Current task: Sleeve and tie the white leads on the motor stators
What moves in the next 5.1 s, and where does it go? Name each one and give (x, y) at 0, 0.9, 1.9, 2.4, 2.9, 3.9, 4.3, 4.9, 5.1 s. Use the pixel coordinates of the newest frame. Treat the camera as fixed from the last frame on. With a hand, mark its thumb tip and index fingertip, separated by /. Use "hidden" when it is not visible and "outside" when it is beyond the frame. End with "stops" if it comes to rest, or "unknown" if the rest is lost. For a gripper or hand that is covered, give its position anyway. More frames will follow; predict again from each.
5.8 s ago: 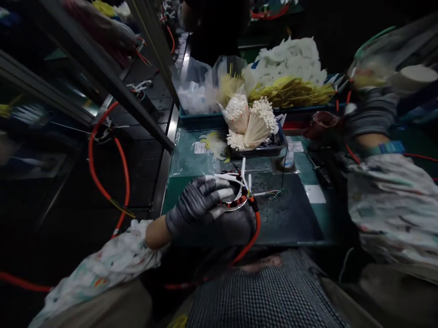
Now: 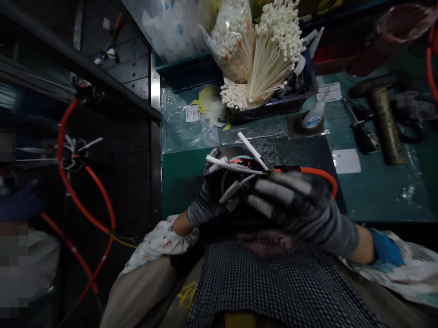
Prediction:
motor stator with white leads and orange cable: (238, 179) (250, 181) (251, 179) (252, 178) (257, 178) (265, 175) (266, 173) (251, 163) (240, 153)
left hand: (244, 200)/(220, 153) (247, 203)/(249, 165) (248, 207)/(249, 158) (251, 207)/(247, 161) (269, 198)/(243, 157) (268, 189)/(254, 157) (268, 189)/(256, 154) (257, 179)/(242, 140) (246, 162)/(228, 124)
right hand: (261, 198)/(242, 197) (258, 189)/(250, 169) (258, 192)/(250, 169) (256, 188)/(259, 151) (271, 188)/(257, 167) unknown

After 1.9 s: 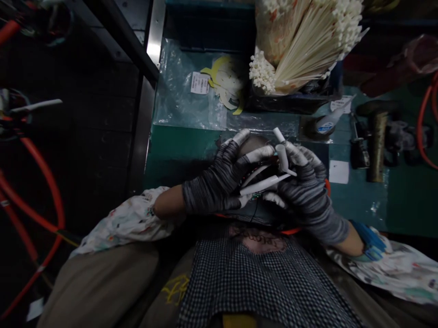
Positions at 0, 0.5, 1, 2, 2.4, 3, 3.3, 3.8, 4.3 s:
motor stator with white leads and orange cable: (261, 173) (263, 173) (266, 173) (276, 172) (276, 170) (265, 156) (255, 143) (247, 150) (247, 150)
left hand: (249, 201)/(276, 148) (256, 203)/(274, 152) (275, 196)/(264, 147) (274, 186)/(272, 150) (272, 187)/(277, 147) (266, 175)/(264, 128) (257, 154)/(252, 105) (238, 178)/(254, 168) (252, 177)/(251, 171)
right hand: (260, 188)/(261, 163) (259, 183)/(278, 144) (273, 186)/(270, 162) unknown

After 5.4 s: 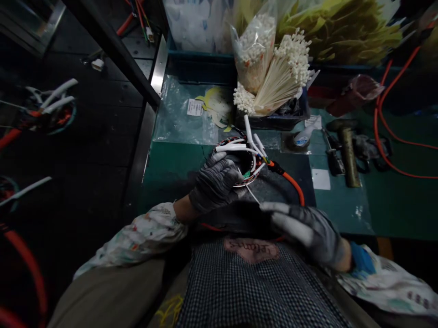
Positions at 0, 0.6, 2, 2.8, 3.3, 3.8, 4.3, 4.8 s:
white cable tie: hidden (257, 177) (258, 184) (276, 148) (271, 148) (268, 149) stops
white cable tie: hidden hidden hidden hidden hidden (254, 197) (250, 202) (234, 181)
left hand: (246, 186)/(240, 179) (250, 186)/(246, 177) (227, 179)/(239, 176) (235, 183)/(231, 176) (237, 186)/(234, 176) (236, 183)/(230, 177) (237, 187)/(231, 177) (238, 187)/(233, 177)

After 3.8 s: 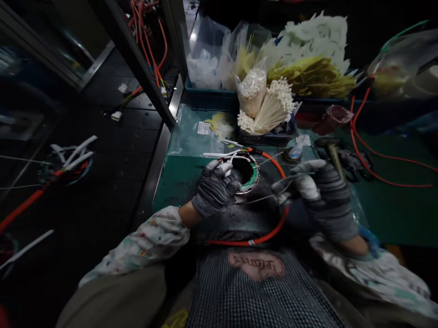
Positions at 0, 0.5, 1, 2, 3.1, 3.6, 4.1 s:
white cable tie: (268, 160) (269, 160) (266, 159) hidden hidden (281, 163) hidden
white cable tie: (260, 199) (257, 203) (241, 188) (245, 189) (244, 187) (244, 185) hidden
right hand: (304, 175)/(297, 173) (296, 212)/(301, 217) (243, 181)/(240, 176) (244, 179)/(242, 176) (244, 200)/(240, 198) (258, 162)/(250, 163) (295, 148)/(301, 148)

